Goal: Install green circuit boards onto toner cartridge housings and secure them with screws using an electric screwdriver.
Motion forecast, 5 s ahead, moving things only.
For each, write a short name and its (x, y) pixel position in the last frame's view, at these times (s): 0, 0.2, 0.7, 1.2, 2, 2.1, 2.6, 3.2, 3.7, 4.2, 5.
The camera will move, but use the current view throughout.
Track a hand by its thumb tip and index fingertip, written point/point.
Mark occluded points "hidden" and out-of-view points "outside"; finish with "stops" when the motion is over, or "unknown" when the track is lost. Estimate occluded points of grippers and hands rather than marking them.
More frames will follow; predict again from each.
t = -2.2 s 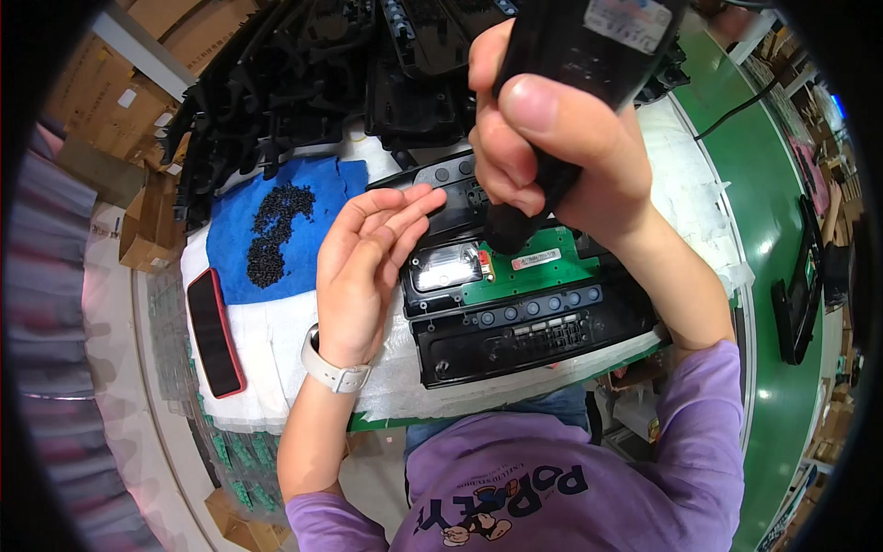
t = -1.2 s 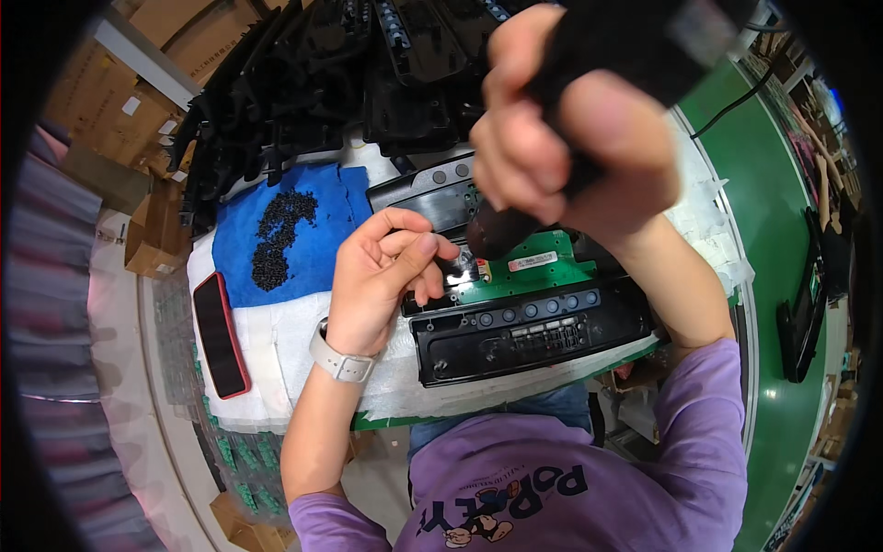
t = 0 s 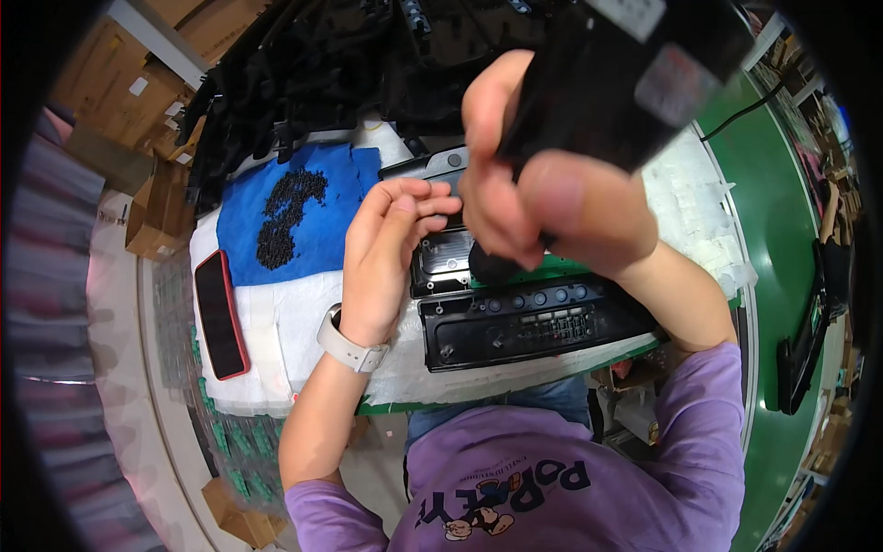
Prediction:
black electric screwdriver: (593, 110) (593, 143) (563, 154) (628, 124) (646, 129) (638, 126) (661, 157) (654, 188) (695, 189) (687, 196) (673, 226)
left hand: (407, 196)/(429, 186) (412, 199)/(430, 190) (424, 200)/(442, 216) (437, 207)/(436, 201) (456, 227)/(464, 241) (463, 236)/(473, 248) (431, 205)/(448, 203) (449, 219)/(456, 216) (485, 256)/(484, 262) (496, 263)/(494, 261) (495, 278)/(491, 262)
right hand: (523, 177)/(469, 134) (495, 253)/(467, 171) (447, 294)/(458, 246) (703, 96)/(534, 57) (755, 65)/(623, 6) (738, 56)/(628, 6) (591, 222)/(558, 147) (512, 246)/(533, 198) (819, 195)/(759, 115) (820, 196)/(749, 107) (601, 304)/(585, 225)

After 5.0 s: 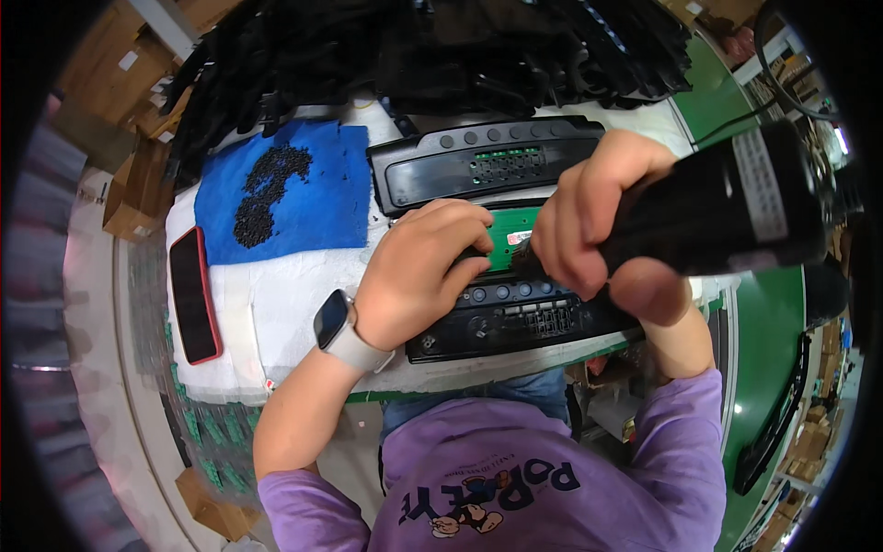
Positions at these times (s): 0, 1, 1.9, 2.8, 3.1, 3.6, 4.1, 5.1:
black electric screwdriver: (683, 214) (711, 269) (737, 209) (745, 224) (745, 219) (737, 215) (736, 212) (632, 88)
left hand: (485, 265)/(481, 247) (281, 177)/(275, 174) (439, 195)/(454, 201) (474, 225)/(478, 233) (469, 220)/(476, 229) (475, 226)/(482, 240) (483, 237)/(486, 242) (413, 179)/(441, 202)
right hand: (612, 286)/(593, 208) (697, 380)/(655, 240) (828, 254)/(767, 136) (827, 291)/(789, 159) (829, 276)/(787, 147) (828, 256)/(786, 136) (823, 242)/(770, 130) (559, 102)/(566, 125)

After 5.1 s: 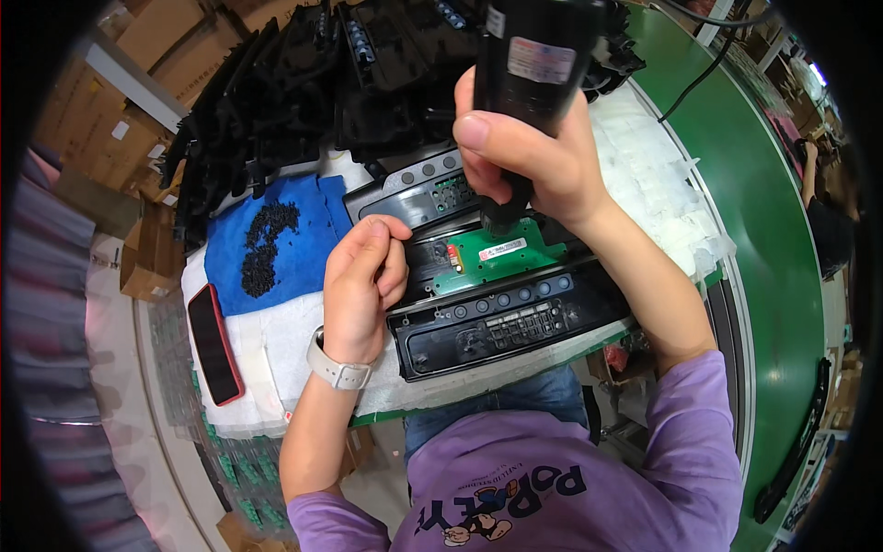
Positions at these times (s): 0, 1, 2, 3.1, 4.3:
black electric screwdriver: (528, 90) (643, 159) (649, 165) (593, 97) (656, 162)
left hand: (377, 219)/(406, 235) (452, 266)/(448, 268) (454, 272)/(448, 270) (392, 229)/(413, 226) (454, 266)/(451, 261)
right hand: (457, 128)/(479, 144) (741, 127)/(607, 60) (730, 125)/(607, 64) (545, 107)/(542, 121) (731, 139)/(611, 77)

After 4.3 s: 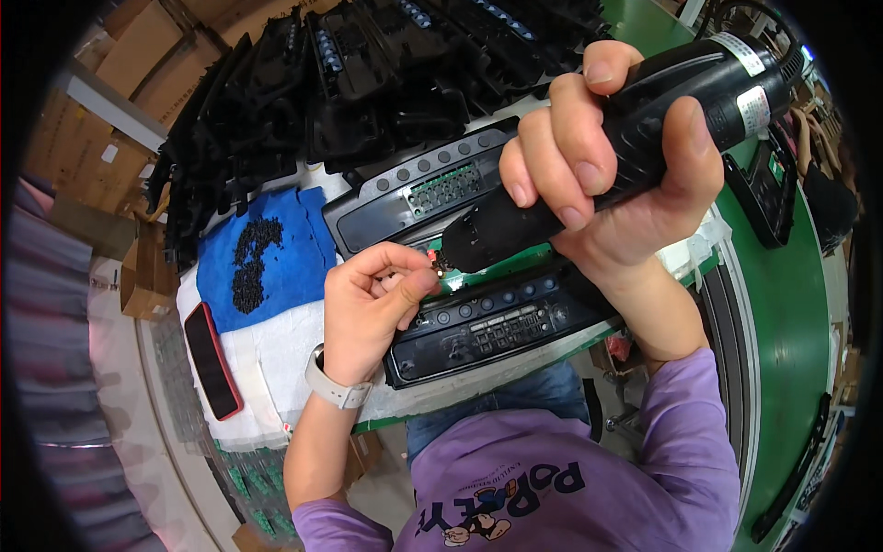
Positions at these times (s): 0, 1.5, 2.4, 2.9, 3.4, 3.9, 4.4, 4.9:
black electric screwdriver: (621, 152) (588, 138) (614, 171) (633, 188) (658, 171) (640, 213) (642, 185) (624, 196)
left hand: (432, 272)/(430, 267) (390, 245)/(394, 242) (441, 280)/(438, 285) (431, 272)/(439, 284) (364, 237)/(383, 230) (388, 241)/(402, 244) (391, 245)/(402, 259) (436, 287)/(430, 278)
right hand: (709, 116)/(561, 60) (478, 229)/(493, 183) (705, 119)/(603, 76) (748, 148)/(645, 77) (655, 212)/(589, 156) (531, 312)/(536, 233) (767, 178)/(663, 103) (746, 169)/(646, 98)

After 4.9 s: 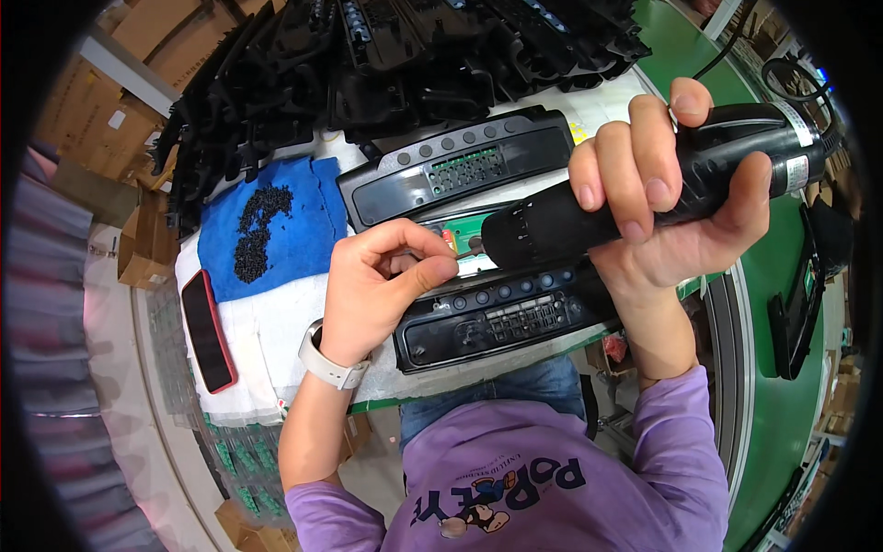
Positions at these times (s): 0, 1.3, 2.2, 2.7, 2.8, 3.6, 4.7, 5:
black electric screwdriver: (660, 186) (723, 169) (671, 180) (679, 192) stops
left hand: (452, 265)/(446, 255) (461, 276)/(458, 249) (255, 327)/(248, 321) (255, 463)/(249, 469) (286, 460)/(278, 466) (287, 474)/(281, 470) (279, 500)/(274, 495) (285, 502)/(283, 498)
right hand: (772, 176)/(690, 97) (634, 218)/(630, 179) (664, 189)/(683, 170) (518, 259)/(507, 230) (437, 328)/(415, 304) (337, 379)/(318, 365) (334, 384)/(316, 374) (336, 387)/(318, 375)

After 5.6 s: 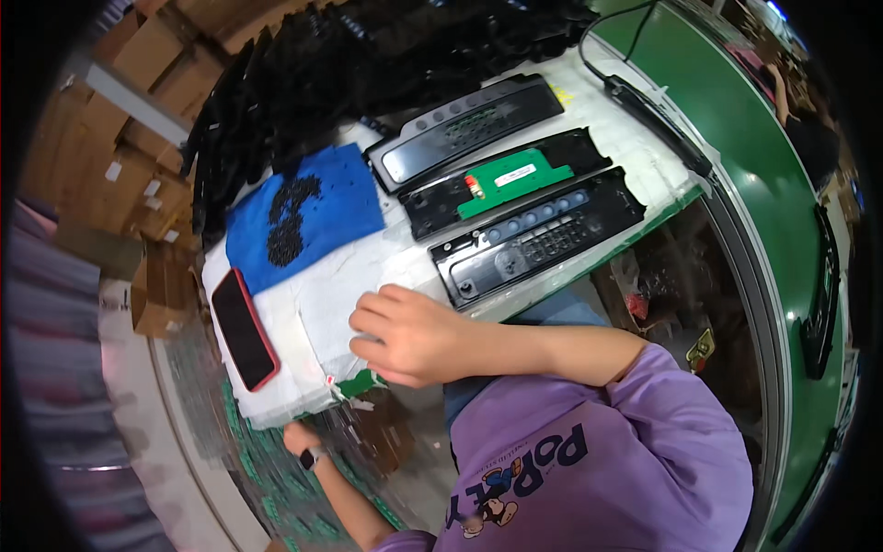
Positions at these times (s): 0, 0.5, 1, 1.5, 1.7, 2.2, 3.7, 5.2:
black electric screwdriver: (658, 124) (658, 124) (658, 124) (658, 124) (658, 124) (658, 124) (647, 120) outside
green circuit board: (318, 498) (316, 459) (446, 410) (546, 258) (534, 238) (532, 239) (528, 218) (528, 218)
left hand: (300, 423)/(298, 424) (314, 473)/(310, 464) (431, 420)/(431, 392) (485, 278)/(455, 240) (517, 287)/(495, 241) (517, 290)/(509, 246) (266, 216)/(267, 216) (425, 159)/(437, 147)
right hand: (387, 362)/(373, 343) (439, 437)/(400, 438) (526, 412)/(516, 400) (591, 266)/(581, 242) (583, 244)/(575, 220) (575, 247)/(565, 207) (654, 136)/(660, 105) outside

